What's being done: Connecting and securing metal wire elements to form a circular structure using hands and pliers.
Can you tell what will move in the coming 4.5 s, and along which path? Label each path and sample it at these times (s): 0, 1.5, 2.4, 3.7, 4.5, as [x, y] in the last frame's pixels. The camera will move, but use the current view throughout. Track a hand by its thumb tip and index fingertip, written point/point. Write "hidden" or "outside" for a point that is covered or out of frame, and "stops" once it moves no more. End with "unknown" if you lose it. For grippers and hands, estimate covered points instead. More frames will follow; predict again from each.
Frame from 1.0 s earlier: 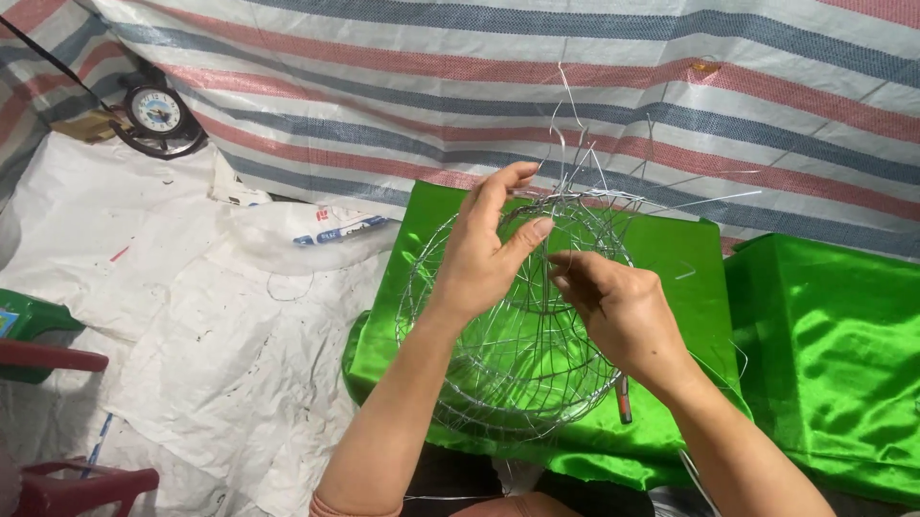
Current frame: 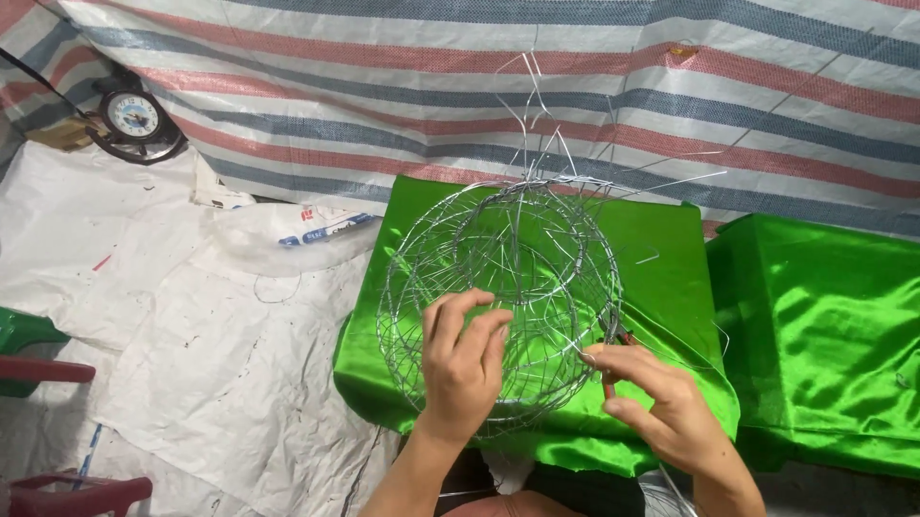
round wire basket frame: [499, 299] [502, 282] [504, 283] [491, 281] [480, 282]
left hand: [503, 322]/[505, 314] [518, 456]/[515, 431] [528, 432]/[527, 421] [552, 490]/[498, 439] [533, 470]/[512, 416]
right hand: [601, 399]/[586, 354] [551, 415]/[536, 406] [576, 415]/[581, 399] [549, 400]/[549, 402] [566, 421]/[571, 402]

